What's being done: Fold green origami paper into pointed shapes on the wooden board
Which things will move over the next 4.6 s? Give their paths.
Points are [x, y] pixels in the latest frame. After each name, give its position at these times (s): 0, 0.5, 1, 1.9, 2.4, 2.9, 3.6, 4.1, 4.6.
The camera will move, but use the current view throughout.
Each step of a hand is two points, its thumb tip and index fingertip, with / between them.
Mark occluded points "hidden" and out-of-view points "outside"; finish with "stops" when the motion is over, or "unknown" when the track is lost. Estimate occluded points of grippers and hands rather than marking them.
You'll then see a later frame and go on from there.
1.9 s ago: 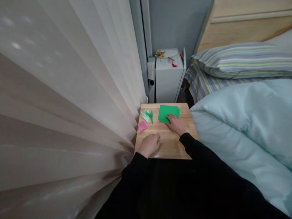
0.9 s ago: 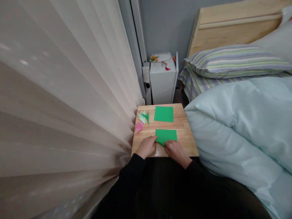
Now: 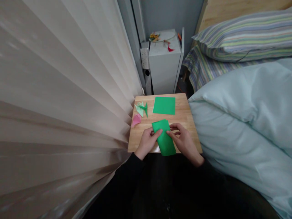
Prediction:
green origami paper sheet: [164, 137] [166, 142] [165, 143] [166, 144] [166, 140] [168, 145] [165, 143] stops
left hand: [165, 130]/[163, 133] [164, 130]/[161, 132] [164, 131]/[161, 133] [164, 132]/[161, 133] [158, 134]/[161, 125] [169, 139]/[166, 144] [164, 131]/[164, 132] stops
right hand: [167, 131]/[168, 130] [167, 131]/[169, 136] [166, 132]/[168, 135] [166, 132]/[169, 138] [173, 145]/[178, 147] [169, 137]/[172, 137] [168, 132]/[171, 133] [170, 128]/[172, 133] [170, 129]/[173, 132]

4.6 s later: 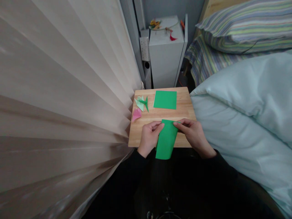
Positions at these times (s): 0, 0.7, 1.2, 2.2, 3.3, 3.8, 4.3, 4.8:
green origami paper sheet: [167, 139] [166, 142] [168, 143] [170, 156] [168, 133] stops
left hand: [166, 124]/[165, 126] [166, 123]/[162, 128] [165, 124]/[164, 121] [169, 130]/[169, 133] [168, 127]/[167, 124] [167, 126]/[167, 123] [168, 126]/[168, 123] [167, 126]/[169, 125]
right hand: [173, 123]/[175, 127] [172, 124]/[174, 129] [172, 125]/[176, 131] [165, 135]/[167, 140] [174, 122]/[177, 123] [172, 124]/[173, 127] stops

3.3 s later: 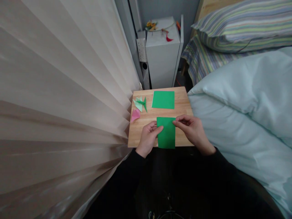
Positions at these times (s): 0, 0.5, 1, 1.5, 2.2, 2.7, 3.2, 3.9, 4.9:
left hand: [165, 126]/[165, 124] [165, 126]/[165, 122] [165, 125]/[166, 123] [165, 126]/[167, 125] [163, 125]/[161, 119] [168, 126]/[168, 126] [163, 124]/[163, 126] [165, 126]/[165, 126] [163, 124]/[161, 118]
right hand: [172, 122]/[175, 122] [169, 124]/[171, 126] [169, 124]/[172, 126] [169, 124]/[173, 127] [173, 120]/[176, 124] [167, 124]/[165, 124] [170, 123]/[171, 127] [170, 123]/[171, 125] [169, 126]/[171, 128]

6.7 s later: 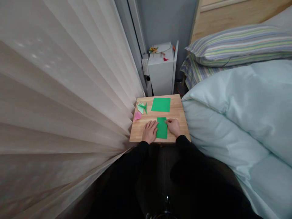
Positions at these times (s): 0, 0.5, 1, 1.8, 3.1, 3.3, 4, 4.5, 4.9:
left hand: [157, 129]/[158, 123] [158, 128]/[159, 122] [159, 127]/[159, 120] [158, 127]/[160, 120] [159, 127]/[160, 120] [160, 125]/[161, 120] [164, 121]/[165, 115] [164, 119]/[166, 115] [164, 118]/[166, 114]
right hand: [165, 121]/[165, 123] [166, 119]/[166, 119] [165, 125]/[165, 117] [160, 125]/[161, 116] [162, 124]/[163, 116] [161, 124]/[163, 116] [165, 122]/[165, 115] [166, 123]/[165, 116] [171, 128]/[167, 122]

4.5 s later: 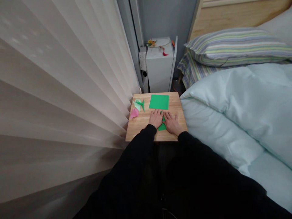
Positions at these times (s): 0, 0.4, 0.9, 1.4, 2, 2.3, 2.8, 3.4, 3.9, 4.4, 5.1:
green origami paper sheet: [162, 122] [163, 122] [163, 121] [163, 121] [162, 121] [163, 122] [160, 123] [169, 117] [168, 118] [169, 117] [166, 116]
left hand: [162, 118]/[163, 112] [162, 116]/[164, 112] [166, 119]/[163, 111] [166, 120]/[164, 112] [165, 125]/[161, 116] [165, 134]/[167, 125] [162, 120]/[162, 119] [169, 112]/[163, 118] [167, 107]/[166, 110] [169, 111]/[168, 112] [167, 111]/[163, 106]
right hand: [164, 121]/[162, 114] [169, 126]/[164, 121] [174, 131]/[167, 126] [173, 132]/[168, 130] [172, 124]/[169, 124] [170, 122]/[167, 123] [161, 123]/[160, 118] [171, 109]/[172, 114] [172, 108]/[173, 112] [176, 105]/[178, 112] [172, 112]/[171, 115]

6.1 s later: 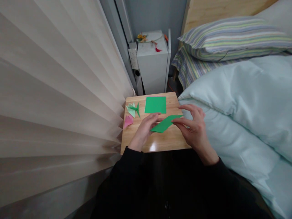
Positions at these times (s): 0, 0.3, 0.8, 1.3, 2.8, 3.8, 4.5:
left hand: [159, 114]/[162, 114] [164, 119]/[157, 109] [163, 116]/[158, 119] [166, 120]/[163, 122] [166, 116]/[173, 122] [165, 120]/[165, 126] [167, 123]/[166, 126]
right hand: [175, 120]/[172, 122] [177, 117]/[175, 111] [172, 120]/[173, 124] [172, 119]/[172, 121] [166, 125]/[170, 128] [181, 114]/[183, 117] [163, 126]/[168, 129]

